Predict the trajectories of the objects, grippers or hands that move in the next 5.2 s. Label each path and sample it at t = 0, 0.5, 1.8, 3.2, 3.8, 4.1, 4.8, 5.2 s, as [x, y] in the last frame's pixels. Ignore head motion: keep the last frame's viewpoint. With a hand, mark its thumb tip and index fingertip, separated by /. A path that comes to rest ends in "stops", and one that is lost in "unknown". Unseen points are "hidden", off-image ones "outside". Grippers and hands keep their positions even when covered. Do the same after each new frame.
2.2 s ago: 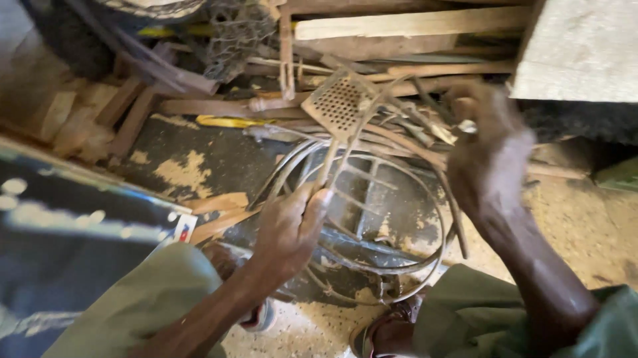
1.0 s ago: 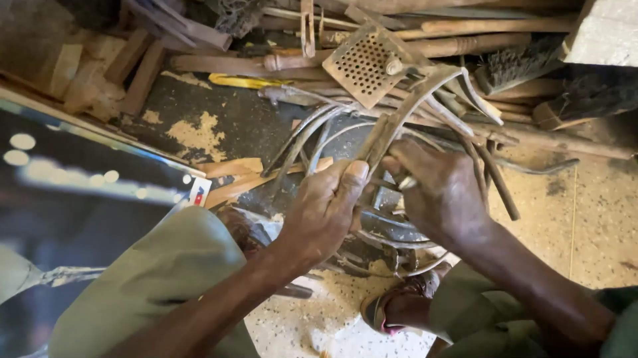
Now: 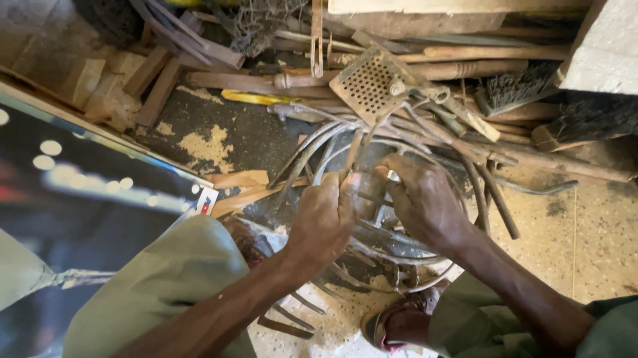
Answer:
rusty metal rake head: [342, 204] [341, 185] [347, 165] [332, 166] [339, 168] [342, 168] [339, 177] [325, 181]
short thick metal rod: [347, 169] [345, 158] [345, 141] [329, 133] [335, 134] [337, 134] [335, 137] [313, 139]
thin brass rod tool with dark head: [393, 176] [406, 174] [486, 167] hidden hidden hidden hidden hidden
left hand: [363, 183]/[353, 207] [356, 178]/[349, 191] [355, 161]/[355, 177] [338, 141]/[345, 164] [337, 141]/[352, 165] [336, 143]/[350, 168] [338, 145]/[356, 167] [322, 140]/[343, 151]
right hand: [386, 179]/[380, 183] [389, 178]/[385, 187] [388, 172]/[387, 161] [409, 151]/[401, 166] [386, 168]/[384, 196] [386, 169]/[390, 201] [380, 171]/[384, 197] [369, 188]/[362, 171]

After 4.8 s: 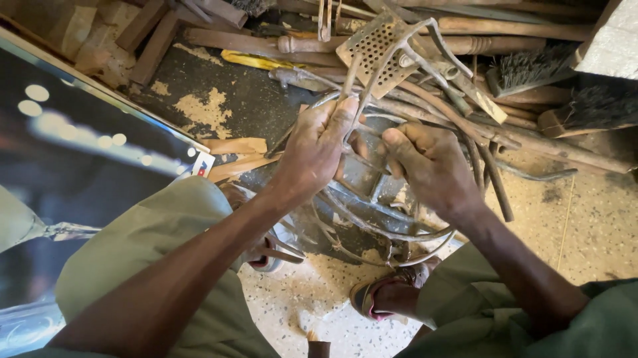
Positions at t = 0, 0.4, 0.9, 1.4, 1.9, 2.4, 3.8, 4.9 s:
rusty metal rake head: [345, 139] [329, 144] [348, 133] [357, 139] [343, 148] [325, 142] [364, 149] [345, 119]
short thick metal rod: [344, 95] [320, 98] [356, 96] [356, 110] [348, 117] [322, 135] [356, 165] [376, 136]
thin brass rod tool with dark head: hidden hidden hidden hidden hidden hidden [466, 149] [405, 139]
left hand: [346, 104]/[363, 130] [329, 100]/[350, 114] [359, 104]/[366, 128] [362, 117]/[363, 148] [356, 121]/[356, 149] [334, 103]/[346, 120] [366, 138]/[373, 154] [356, 128]/[356, 141]
right hand: [388, 136]/[389, 164] [374, 153]/[369, 136] [391, 142]/[389, 148] [380, 148]/[378, 165] [371, 151]/[374, 175] [414, 156]/[398, 148] [629, 89]/[618, 95] [383, 149]/[383, 178]

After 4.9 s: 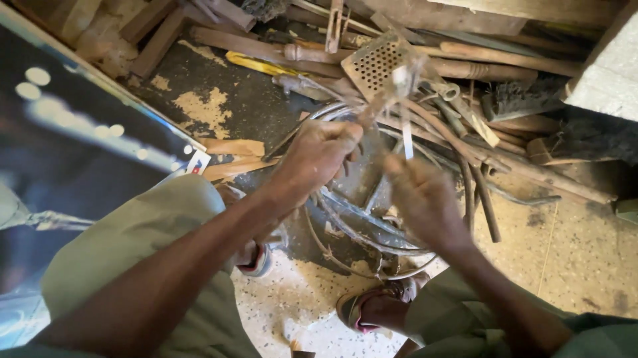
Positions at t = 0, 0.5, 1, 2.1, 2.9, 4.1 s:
rusty metal rake head: [351, 129] [349, 136] [348, 150] [338, 152] [341, 146] [358, 172]
short thick metal rod: [381, 149] [383, 154] [449, 138] [416, 140] [461, 112] [434, 123]
thin brass rod tool with dark head: [409, 154] [401, 160] hidden [440, 150] [467, 162] [451, 144]
left hand: [361, 139]/[360, 152] [349, 163]/[340, 170] [340, 161]/[336, 170] [347, 162]/[339, 173] [348, 157]/[342, 171] [345, 184]/[340, 193]
right hand: [387, 162]/[384, 190] [390, 170]/[395, 192] [417, 168]/[417, 195] [419, 155]/[415, 176] [427, 163]/[413, 168] [442, 141]/[417, 157]

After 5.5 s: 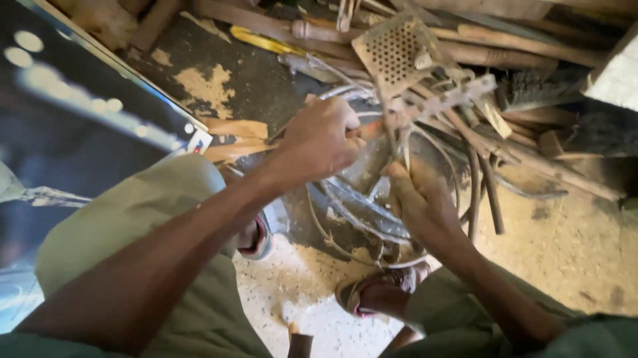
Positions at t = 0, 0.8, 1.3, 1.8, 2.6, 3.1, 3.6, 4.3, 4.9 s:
rusty metal rake head: [359, 133] [357, 142] [382, 163] [369, 153] [364, 137] [368, 138] [362, 139] [351, 137] [344, 140]
short thick metal rod: [392, 144] [434, 128] [453, 121] [465, 124] [435, 131] [415, 136] [417, 131] [428, 138] [376, 171]
thin brass rod tool with dark head: [407, 167] [431, 166] [449, 165] [466, 158] [446, 163] [440, 179] [435, 196] [447, 180] [413, 201]
left hand: [349, 146]/[336, 159] [369, 146]/[354, 115] [376, 177]/[396, 131] [368, 160]/[368, 174] [355, 157]/[375, 136] [367, 144]/[361, 154] [370, 148]/[363, 155] [361, 138]/[345, 159] [348, 157]/[339, 168]
right hand: [392, 171]/[389, 184] [415, 159]/[403, 167] [456, 125]/[432, 141] [453, 123]/[434, 140] [425, 162]/[416, 158] [422, 159]/[412, 190] [417, 160]/[404, 178] [412, 172]/[397, 186] [415, 184]/[400, 187]

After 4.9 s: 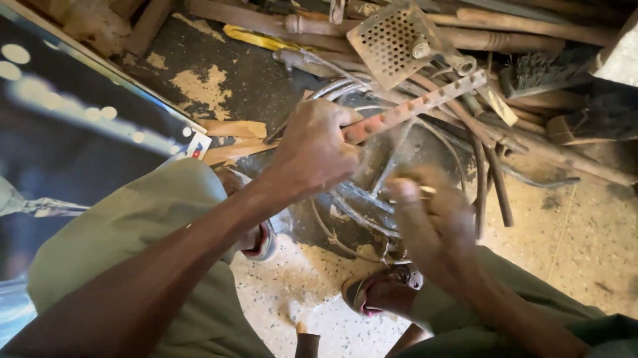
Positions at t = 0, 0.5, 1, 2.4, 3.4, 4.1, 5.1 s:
rusty metal rake head: [351, 133] [357, 148] [359, 137] [351, 103] [345, 100] [352, 127] [447, 145]
short thick metal rod: [384, 164] [383, 150] [400, 163] hidden hidden [380, 153] hidden
thin brass rod tool with dark head: [424, 194] [405, 181] [437, 183] hidden hidden [411, 262] [443, 225]
left hand: [355, 150]/[346, 162] [369, 166]/[350, 177] [364, 151]/[366, 161] [354, 120]/[340, 117] [345, 106]/[343, 104] [357, 132]/[355, 140] [389, 109]/[385, 69]
right hand: [425, 177]/[409, 180] [388, 161]/[381, 191] [409, 169]/[395, 193] [412, 165]/[389, 172] [412, 159]/[394, 166] [389, 182]/[366, 185] [465, 124]/[456, 147]

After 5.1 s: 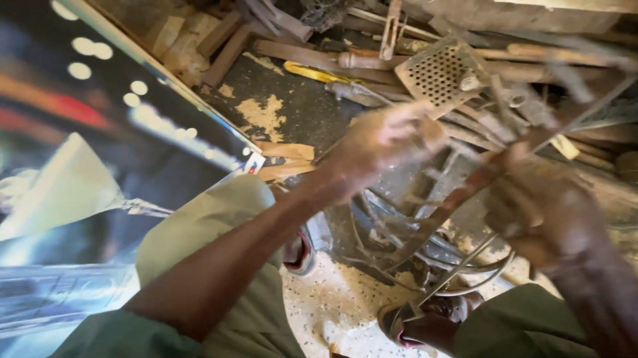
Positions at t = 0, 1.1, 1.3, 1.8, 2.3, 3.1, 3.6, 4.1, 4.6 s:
rusty metal rake head: [488, 171] [424, 140] [429, 146] [456, 217] [433, 319] [426, 145] [424, 154] [409, 189] [446, 202]
short thick metal rod: hidden [479, 152] [471, 151] [567, 117] [538, 118] [489, 149] [507, 128] [448, 171] [469, 174]
thin brass rod tool with dark head: [483, 247] [501, 228] [511, 221] [543, 199] [477, 246] [384, 132] [384, 139] [377, 157] [396, 177]
left hand: [434, 138]/[430, 102] [414, 162]/[430, 150] [414, 168]/[430, 150] [460, 247]/[457, 226] [462, 298]/[462, 303] [416, 153]/[429, 163] [415, 167]/[421, 179] [411, 173]/[400, 171] [436, 198]/[433, 217]
right hand: [507, 153]/[497, 173] [483, 173]/[463, 183] [477, 170]/[465, 175] [587, 126]/[555, 145] [528, 142]/[489, 145] [488, 161]/[477, 176] [494, 156]/[484, 164] [434, 180]/[432, 199] [465, 170]/[444, 175]

